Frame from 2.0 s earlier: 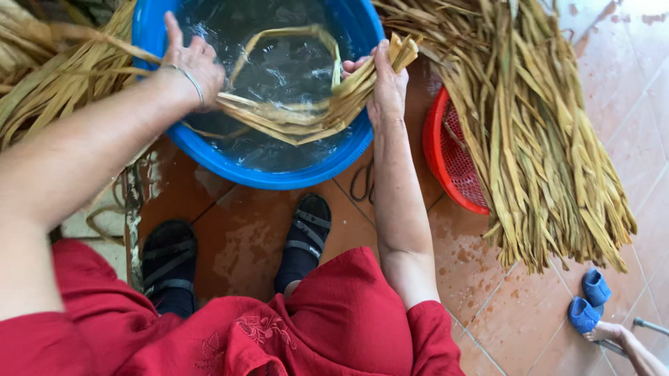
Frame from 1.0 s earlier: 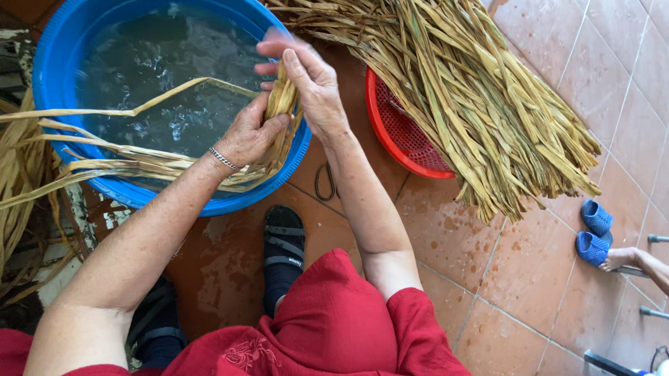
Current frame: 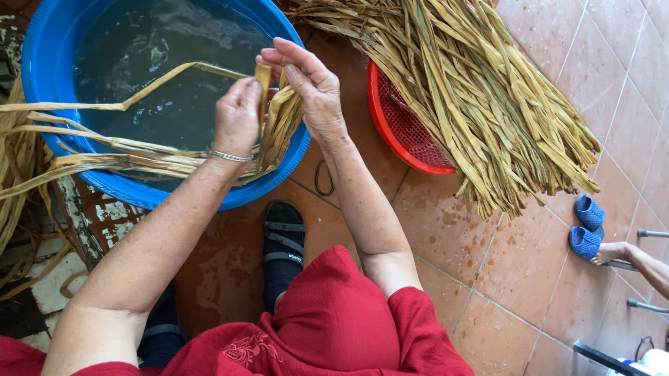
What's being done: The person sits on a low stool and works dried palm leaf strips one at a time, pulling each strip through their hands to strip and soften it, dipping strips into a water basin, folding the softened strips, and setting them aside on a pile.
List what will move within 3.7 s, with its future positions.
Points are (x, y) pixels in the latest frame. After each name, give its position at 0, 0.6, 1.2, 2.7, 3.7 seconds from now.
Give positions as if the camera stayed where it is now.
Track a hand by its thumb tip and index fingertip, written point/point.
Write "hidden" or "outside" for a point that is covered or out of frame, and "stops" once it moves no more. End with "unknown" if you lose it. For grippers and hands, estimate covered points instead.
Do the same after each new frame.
bundle of dried palm leaf strips: (256, 167) (194, 165) (307, 99) (304, 84) (330, 90)
left hand: (260, 82)/(270, 77) (306, 152)/(304, 123) (179, 119)/(164, 109) (113, 60)/(109, 62) (300, 140)/(289, 35)
right hand: (287, 68)/(277, 41) (314, 52)/(303, 33) (523, 77)/(503, 64) (559, 69)/(541, 70) (563, 48)/(541, 41)

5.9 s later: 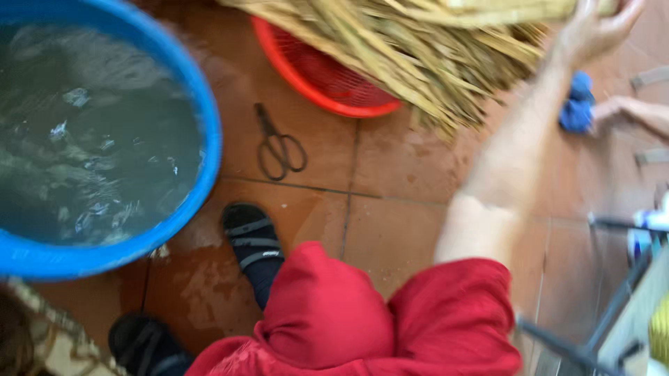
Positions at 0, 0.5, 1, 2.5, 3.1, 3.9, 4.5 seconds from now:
bundle of dried palm leaf strips: (491, 10) (388, 8) hidden hidden hidden hidden hidden
right hand: (601, 2)/outside (550, 21)/(552, 22) outside (77, 183)/(80, 179) outside outside outside

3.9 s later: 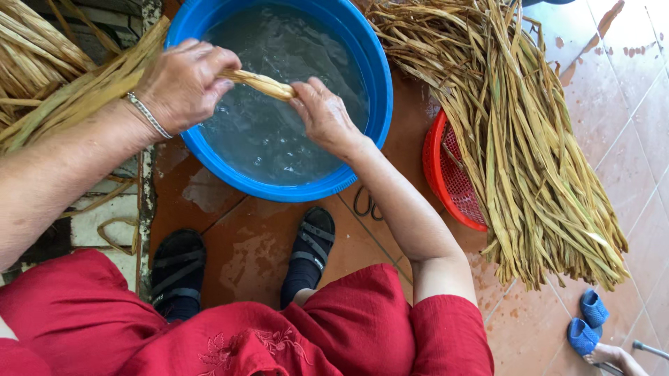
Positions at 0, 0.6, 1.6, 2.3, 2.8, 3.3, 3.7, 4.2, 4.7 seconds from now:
dried palm leaf strip: (256, 82) (249, 81) (265, 102) (264, 108) (264, 95) (277, 96) (313, 84) (367, 126) (366, 130)
left hand: (228, 86)/(231, 68) (227, 79)/(226, 84) (251, 109)/(248, 101) (255, 104)/(260, 98) (238, 98)/(239, 95) (247, 125)/(246, 107) (323, 79)/(315, 104) (364, 132)/(351, 154) (306, 158)/(290, 173)
right hand: (293, 103)/(293, 89) (274, 108)/(271, 90) (278, 105)/(275, 102) (272, 114)/(274, 113) (282, 101)/(283, 102) (332, 60)/(325, 60) (335, 60)/(307, 64) (436, 54)/(433, 67) (501, 69)/(497, 72)

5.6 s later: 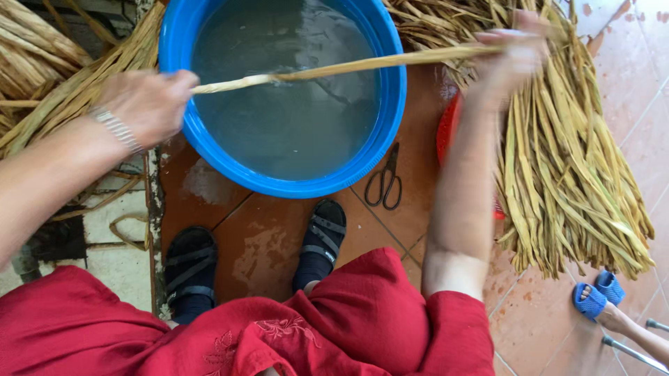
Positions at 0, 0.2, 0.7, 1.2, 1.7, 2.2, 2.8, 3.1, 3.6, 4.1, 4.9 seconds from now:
dried palm leaf strip: (303, 74) (311, 109) (295, 92) (170, 112) (167, 128) (195, 131) (253, 159) (254, 161) (257, 146) (333, 103) (310, 108)
dried palm leaf strip: hidden hidden hidden hidden (128, 39) outside (291, 70) (313, 68) (316, 76) (330, 97) (307, 103)
left hand: (180, 92)/(183, 92) (226, 96)/(230, 92) (226, 92)/(232, 82) outside (125, 75)/(120, 78) (140, 36)/(143, 25) (295, 81)/(288, 84) (309, 78)/(306, 98) (303, 86)/(305, 110) (285, 120)/(282, 136) (190, 128)/(191, 138)
right hand: (532, 33)/(520, 22) (390, 47)/(384, 49) (350, 71)/(353, 71) (353, 56)/(343, 59) (301, 67)/(290, 64) (312, 56)/(302, 43) (313, 65)/(297, 53) (320, 61)/(301, 59) (344, 39)/(331, 46) (421, 37)/(410, 37) (498, 82)/(493, 78)

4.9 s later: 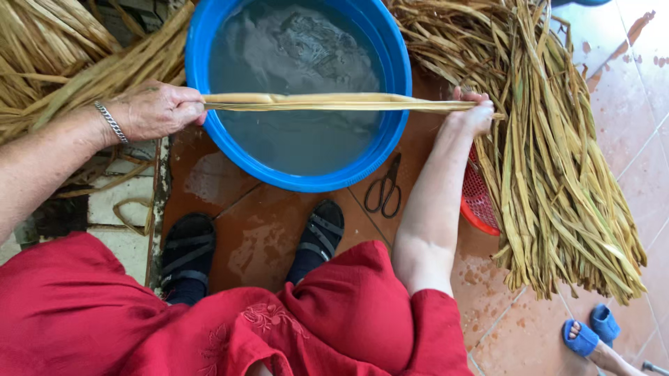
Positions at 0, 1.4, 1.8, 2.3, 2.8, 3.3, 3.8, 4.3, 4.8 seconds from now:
dried palm leaf strip: (314, 104) (304, 156) (291, 91) (290, 99) (305, 90) (213, 128) (222, 124) (240, 132) (264, 139)
dried palm leaf strip: (311, 99) (295, 143) (286, 88) (290, 99) (300, 80) (211, 124) (220, 119) (240, 130) (265, 136)
dried palm leaf strip: hidden hidden hidden hidden hidden hidden hidden (179, 37) (303, 79)
left hand: (199, 110)/(198, 120) (275, 110)/(276, 109) (249, 89)/(245, 88) (235, 104)/(236, 109) (164, 76)/(166, 77) (29, 109)/(31, 100) (96, 76)/(86, 69) (143, 48)/(149, 48) (290, 88)/(287, 83)
right hand: (494, 98)/(489, 93) (282, 113)/(281, 93) (316, 95)/(319, 94) (325, 100)/(327, 94) (383, 70)/(375, 71) (341, 60)/(329, 53) (343, 54)/(329, 54) (319, 47)/(313, 41) (335, 70)/(333, 57)

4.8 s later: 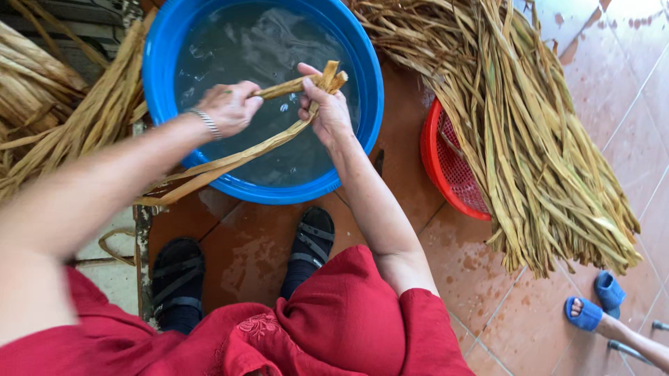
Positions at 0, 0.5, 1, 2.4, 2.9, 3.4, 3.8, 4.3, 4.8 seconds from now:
dried palm leaf strip: (240, 158) (266, 166) (262, 165) (257, 182) (261, 179) (264, 181) (262, 181) (262, 180) (274, 158)
dried palm leaf strip: (240, 155) (266, 162) (262, 162) (258, 177) (261, 174) (263, 176) (260, 177) (258, 176) (272, 154)
dried palm leaf strip: (272, 91) (199, 145) (285, 109) (179, 138) (174, 164) (184, 161) (185, 162) (182, 165) (294, 113)
left hand: (260, 102)/(257, 96) (279, 107)/(275, 114) (276, 121)/(280, 113) (259, 107)/(256, 106) (278, 118)/(279, 110) (288, 125)/(289, 119) (281, 119)/(278, 118) (272, 109)/(269, 88) (278, 125)/(278, 134)
right hand: (303, 78)/(300, 65) (301, 87)/(306, 102) (305, 90)/(309, 86) (283, 118)/(283, 116) (294, 111)/(293, 116) (292, 117)/(290, 117) (286, 118)/(286, 120) (287, 96)/(290, 92) (336, 69)/(333, 77)

